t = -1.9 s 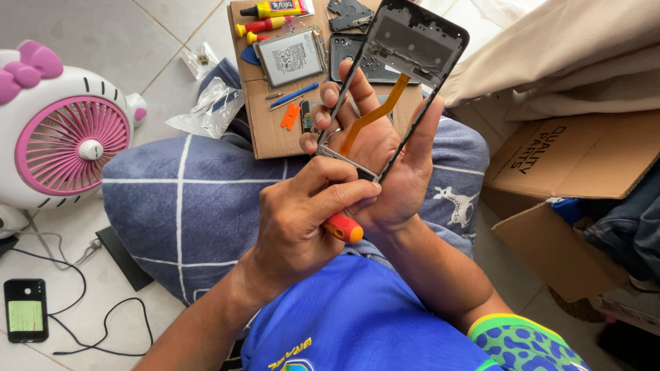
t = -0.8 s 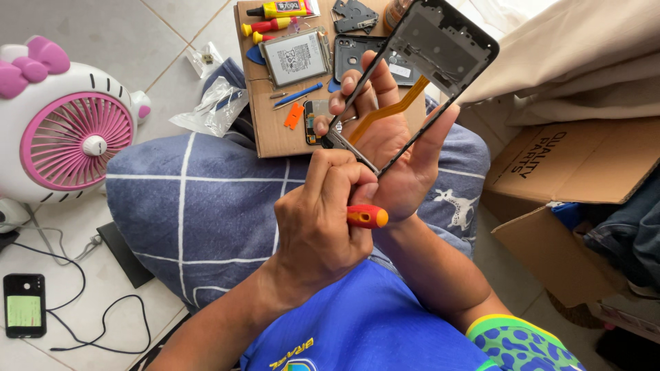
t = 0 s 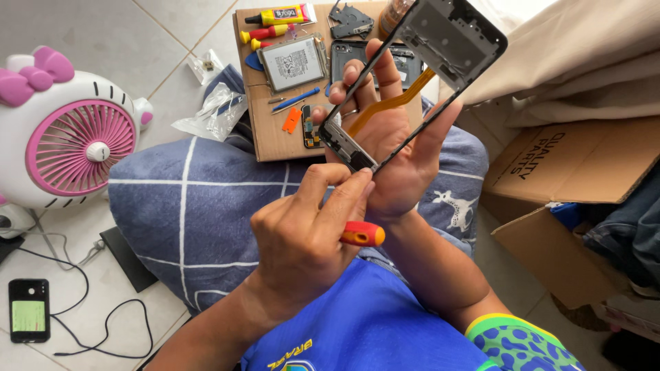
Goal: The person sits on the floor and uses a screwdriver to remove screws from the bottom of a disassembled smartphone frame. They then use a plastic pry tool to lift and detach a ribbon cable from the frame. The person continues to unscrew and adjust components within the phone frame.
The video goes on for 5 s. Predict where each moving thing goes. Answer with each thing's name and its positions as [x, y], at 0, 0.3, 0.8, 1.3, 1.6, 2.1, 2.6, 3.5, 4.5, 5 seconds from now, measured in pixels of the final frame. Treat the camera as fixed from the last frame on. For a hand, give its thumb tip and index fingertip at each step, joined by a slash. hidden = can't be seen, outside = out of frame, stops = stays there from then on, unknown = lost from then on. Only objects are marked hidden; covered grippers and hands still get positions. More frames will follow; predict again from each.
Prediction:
black smartphone frame with orange ribbon cable: [409, 81] [410, 85] [399, 90] [380, 88] [370, 87] [368, 92] [386, 94] [385, 95] [385, 98] [380, 99]
red and orange screwdriver: [346, 231] [355, 211] [353, 214] [326, 226] [323, 239] [255, 231] [316, 239] [330, 242] [327, 240] [319, 230]
left hand: [372, 196]/[364, 170] [368, 183]/[355, 176] [367, 194]/[347, 187] [341, 195]/[327, 195] [365, 229]/[339, 224] [277, 223]/[298, 198] [357, 225]/[334, 209] [360, 223]/[353, 208] [358, 221]/[351, 206] [361, 218]/[337, 201]
right hand: [465, 107]/[371, 65] [461, 124]/[372, 66] [450, 132]/[359, 77] [434, 94]/[342, 71] [418, 82]/[337, 67] [412, 86]/[341, 73] [441, 93]/[354, 71] [439, 97]/[352, 74] [440, 99]/[350, 79] [434, 98]/[349, 80]

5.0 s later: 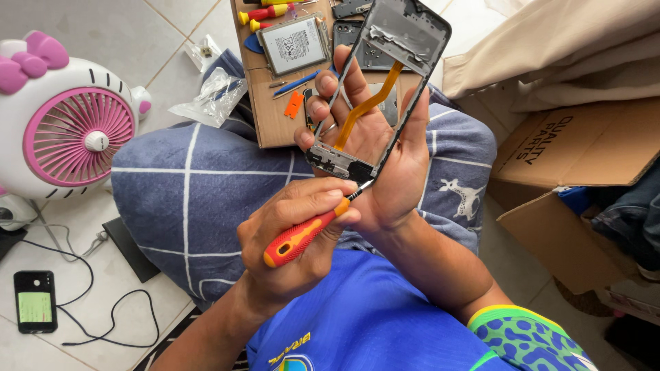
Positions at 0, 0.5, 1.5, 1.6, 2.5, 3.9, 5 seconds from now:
red and orange screwdriver: [317, 225] [323, 230] [322, 230] [323, 230] [324, 228] [325, 237] [330, 230]
left hand: [360, 212]/[334, 195] [366, 216]/[341, 200] [364, 217]/[335, 199] [366, 217]/[337, 200] [367, 215]/[342, 198] [371, 220]/[336, 205] [364, 207]/[346, 195]
right hand: [435, 86]/[345, 68] [438, 86]/[345, 69] [434, 85]/[344, 62] [434, 84]/[345, 67] [437, 84]/[341, 65] [436, 82]/[346, 64] [428, 85]/[331, 67]

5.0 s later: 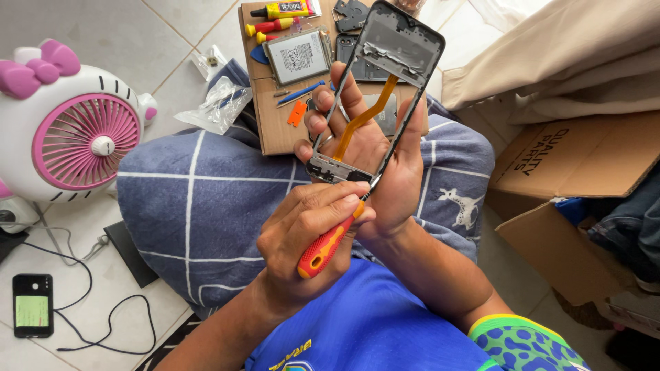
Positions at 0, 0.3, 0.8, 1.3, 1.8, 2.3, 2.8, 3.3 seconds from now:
black smartphone frame with orange ribbon cable: [375, 98] [378, 99] [391, 98] [384, 98] [374, 99] stops
red and orange screwdriver: [335, 233] [289, 237] [352, 220] [335, 212] [268, 228] [338, 241] stops
left hand: [367, 211]/[352, 199] [334, 218]/[309, 204] [370, 193]/[363, 183] [361, 195]/[344, 194] [303, 211]/[300, 211] [373, 228]/[356, 207] [373, 220]/[362, 202] [369, 219]/[362, 204]
right hand: [429, 98]/[338, 78] [429, 101]/[342, 82] [445, 121]/[352, 73] [438, 105]/[349, 73] [420, 93]/[346, 72] [429, 105]/[340, 79] stops

